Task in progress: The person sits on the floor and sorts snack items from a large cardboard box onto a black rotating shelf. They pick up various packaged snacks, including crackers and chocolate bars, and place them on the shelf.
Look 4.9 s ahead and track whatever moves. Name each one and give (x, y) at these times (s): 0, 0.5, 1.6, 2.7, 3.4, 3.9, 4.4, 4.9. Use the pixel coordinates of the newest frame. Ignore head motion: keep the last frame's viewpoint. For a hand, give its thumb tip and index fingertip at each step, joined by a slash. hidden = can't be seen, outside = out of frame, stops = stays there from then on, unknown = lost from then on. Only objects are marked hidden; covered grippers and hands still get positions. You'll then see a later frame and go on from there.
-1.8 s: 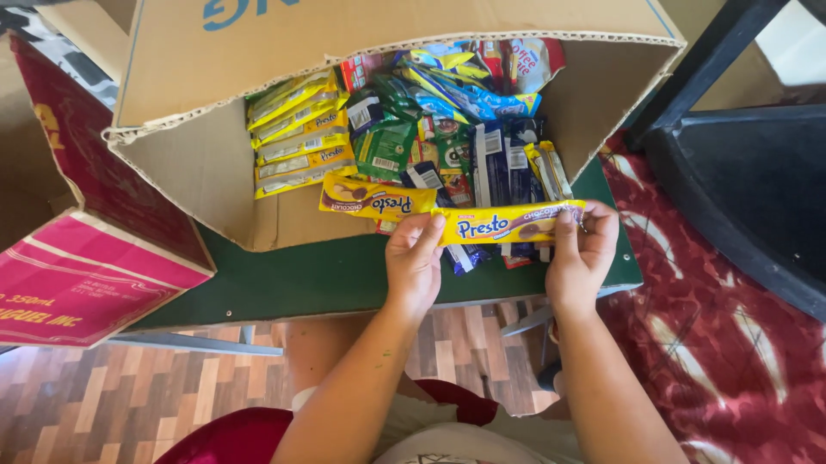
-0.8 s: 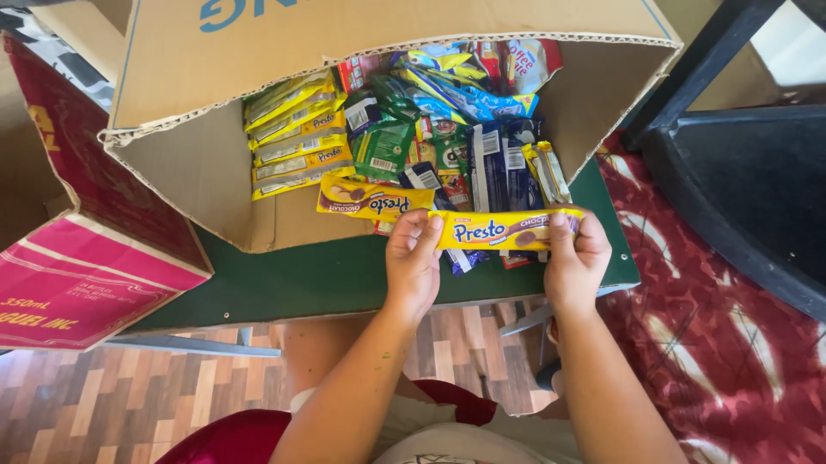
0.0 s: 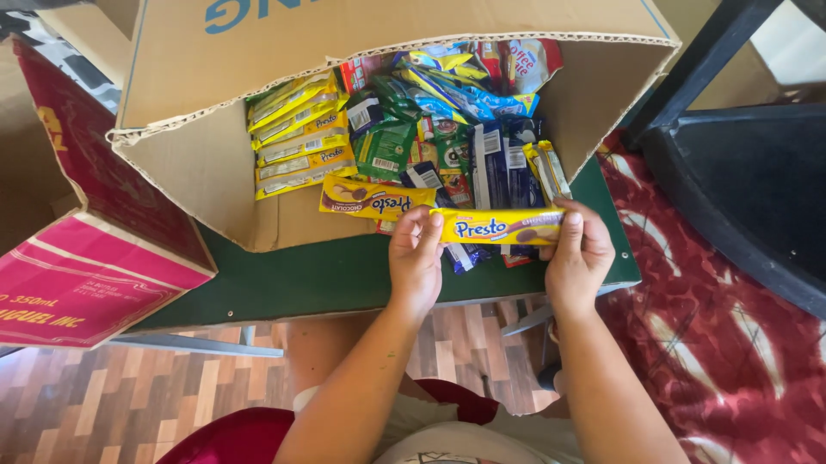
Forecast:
yellow Presto cookie pack: (503, 227) (516, 214) (510, 207) outside hidden outside outside outside
left hand: (433, 220)/(431, 215) (470, 241)/(456, 196) (437, 221)/(438, 221) (719, 96)/(726, 84) unknown
right hand: (573, 213)/(556, 206) (587, 211)/(584, 211) (579, 215)/(581, 218) outside unknown

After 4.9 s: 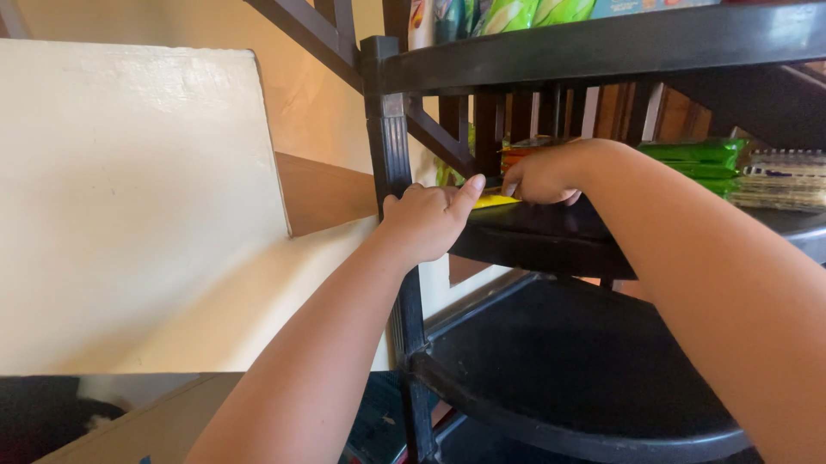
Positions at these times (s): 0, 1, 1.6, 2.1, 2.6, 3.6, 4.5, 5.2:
yellow Presto cookie pack: (494, 201) (500, 202) (514, 203) (516, 206) (492, 211) (492, 211) hidden hidden
left hand: (478, 178)/(458, 221) (475, 191)/(443, 233) (505, 190)/(470, 225) (504, 198)/(469, 232) (477, 192)/(463, 207) (372, 397)/(336, 327) outside outside
right hand: (524, 196)/(505, 192) (537, 202)/(506, 193) (528, 217)/(496, 207) (538, 216)/(508, 199) (534, 192)/(511, 171) (387, 449)/(353, 392) outside outside

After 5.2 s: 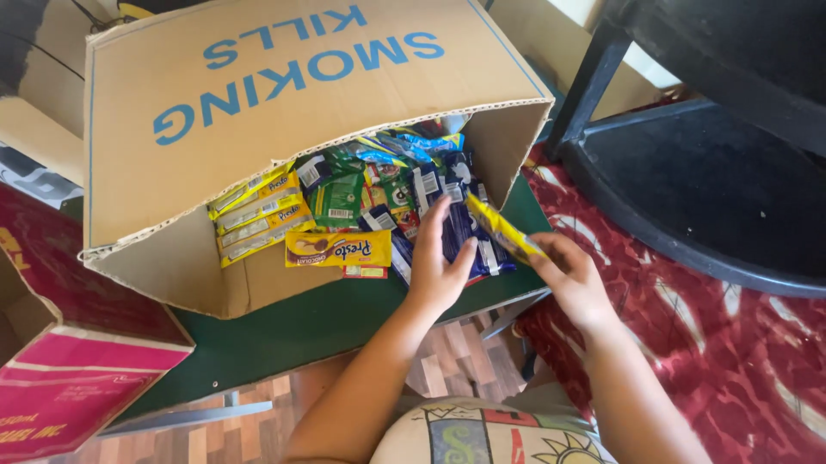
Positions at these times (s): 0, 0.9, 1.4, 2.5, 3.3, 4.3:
yellow Presto cookie pack: (503, 229) (502, 248) (486, 238) (495, 233) (499, 276) (471, 256)
left hand: (472, 242)/(451, 200) (446, 228)/(450, 227) (427, 226)/(431, 226) (438, 227)/(438, 227) (486, 255)/(483, 251) (471, 245)/(457, 222)
right hand: (535, 258)/(528, 241) (565, 239)/(563, 242) (546, 243)/(537, 243) (562, 234)/(557, 236) (516, 255)/(519, 248) (493, 272)/(494, 249)

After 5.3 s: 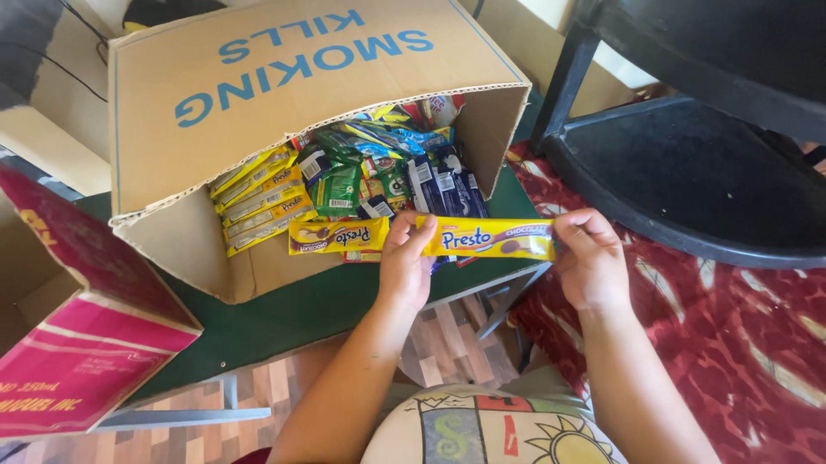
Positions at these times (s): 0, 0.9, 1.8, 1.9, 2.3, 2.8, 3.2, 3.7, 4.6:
yellow Presto cookie pack: (488, 238) (626, 167) outside outside outside outside outside outside outside
left hand: (428, 221)/(425, 224) (531, 149)/(536, 129) outside outside outside outside outside outside outside
right hand: (566, 223)/(568, 224) (740, 157)/(736, 147) outside outside outside outside outside outside outside

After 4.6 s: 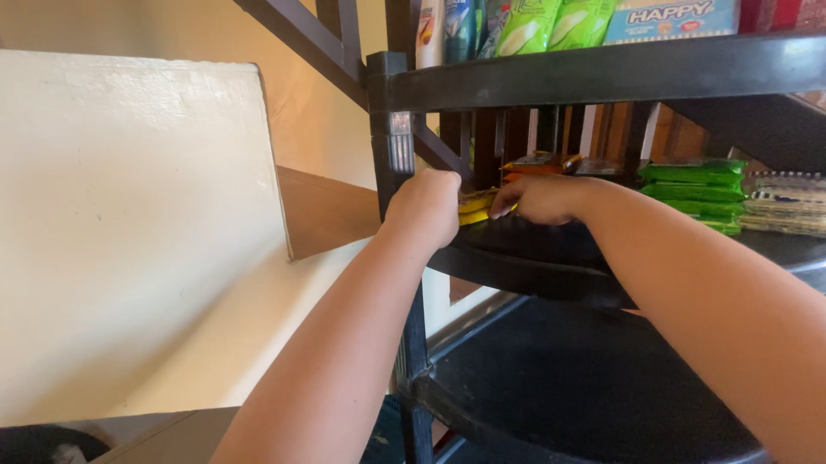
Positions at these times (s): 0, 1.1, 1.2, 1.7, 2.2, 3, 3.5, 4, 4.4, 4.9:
yellow Presto cookie pack: (480, 202) (488, 202) (489, 203) (488, 202) (496, 209) (496, 209) hidden hidden hidden hidden
left hand: (438, 216)/(450, 199) (449, 207)/(465, 201) (449, 211)/(467, 199) (443, 217)/(464, 204) (437, 194)/(453, 190) (320, 307)/(356, 279) outside outside outside outside
right hand: (527, 212)/(491, 217) (532, 202)/(502, 190) (532, 204)/(504, 191) (536, 210)/(496, 190) (520, 178)/(499, 148) (430, 274)/(407, 253) outside outside outside outside

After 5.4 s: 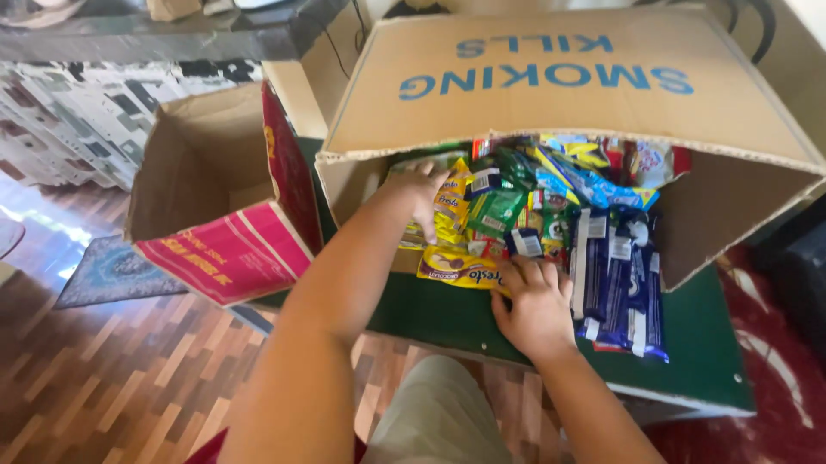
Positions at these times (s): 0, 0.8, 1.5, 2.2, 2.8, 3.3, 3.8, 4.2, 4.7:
yellow Presto cookie pack: (467, 271) (594, 264) (604, 258) stops
bunch of yellow Presto packs: (436, 206) (518, 272) (542, 259) (533, 240) (530, 242) (533, 245) (560, 250) (571, 242) (571, 242)
handful of yellow snack packs: hidden hidden hidden hidden (450, 210) (442, 215) (425, 239) stops
left hand: (427, 243)/(448, 167) (506, 290)/(562, 291) (488, 279)/(528, 215) (480, 104)/(474, 72) (471, 119)/(464, 93) (460, 166)/(455, 144) (463, 215)/(456, 180) (457, 272)/(409, 229) (462, 267)/(413, 222)
right hand: (496, 296)/(501, 261) (596, 295)/(634, 281) (503, 306)/(532, 264) (505, 299)/(519, 264) (503, 301)/(513, 265) (510, 298)/(522, 262) (523, 265)/(549, 225) (455, 191)/(449, 176) (439, 160)/(434, 142)

